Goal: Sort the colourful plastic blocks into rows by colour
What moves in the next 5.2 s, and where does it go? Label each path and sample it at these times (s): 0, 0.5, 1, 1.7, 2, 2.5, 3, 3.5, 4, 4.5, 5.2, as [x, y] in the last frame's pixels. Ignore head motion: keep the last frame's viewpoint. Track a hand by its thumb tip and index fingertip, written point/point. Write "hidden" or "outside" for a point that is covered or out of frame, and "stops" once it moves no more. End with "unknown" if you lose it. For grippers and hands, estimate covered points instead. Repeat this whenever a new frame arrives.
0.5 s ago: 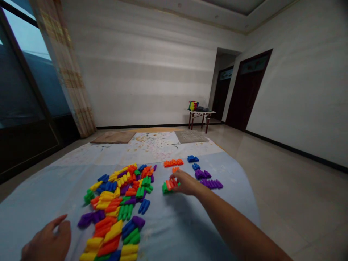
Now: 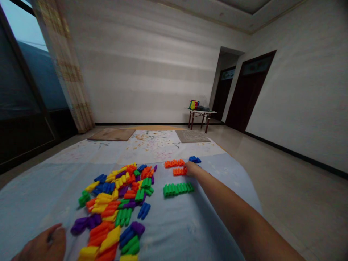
orange plastic block: [176, 180] [177, 174] [181, 173] stops
green plastic block: [146, 183] [146, 183] [145, 185] [167, 210] [186, 181] [187, 188] [173, 205] [172, 208] hidden hidden [173, 208]
green plastic block: [140, 195] [140, 195] [140, 195] [140, 195] [140, 195] [140, 195] [140, 195] [140, 195] [138, 205] [152, 233] [174, 190]

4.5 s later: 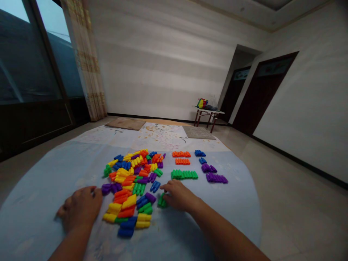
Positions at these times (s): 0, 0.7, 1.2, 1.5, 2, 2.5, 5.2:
green plastic block: [162, 201] [182, 172] [186, 172] [194, 175] stops
purple plastic block: [151, 198] [151, 198] [151, 198] [151, 198] [151, 198] [153, 196] [191, 174]
right hand: [165, 198]/[159, 191] [179, 179]/[175, 167] [187, 177]/[181, 167] [189, 171]/[183, 166] [181, 186]/[175, 185] [155, 201]/[150, 195] [196, 182]/[190, 168]

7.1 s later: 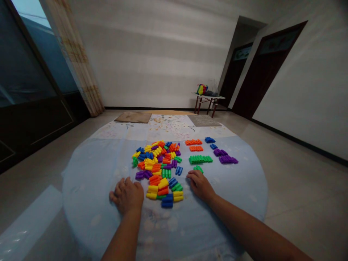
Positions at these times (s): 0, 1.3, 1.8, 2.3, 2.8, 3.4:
yellow plastic block: [163, 183] [192, 179] [196, 181] [218, 173] stops
right hand: [193, 181]/[186, 178] [193, 186]/[191, 178] [197, 188]/[190, 177] [218, 179]/[212, 168] [219, 177]/[212, 169] [215, 173]/[210, 167]

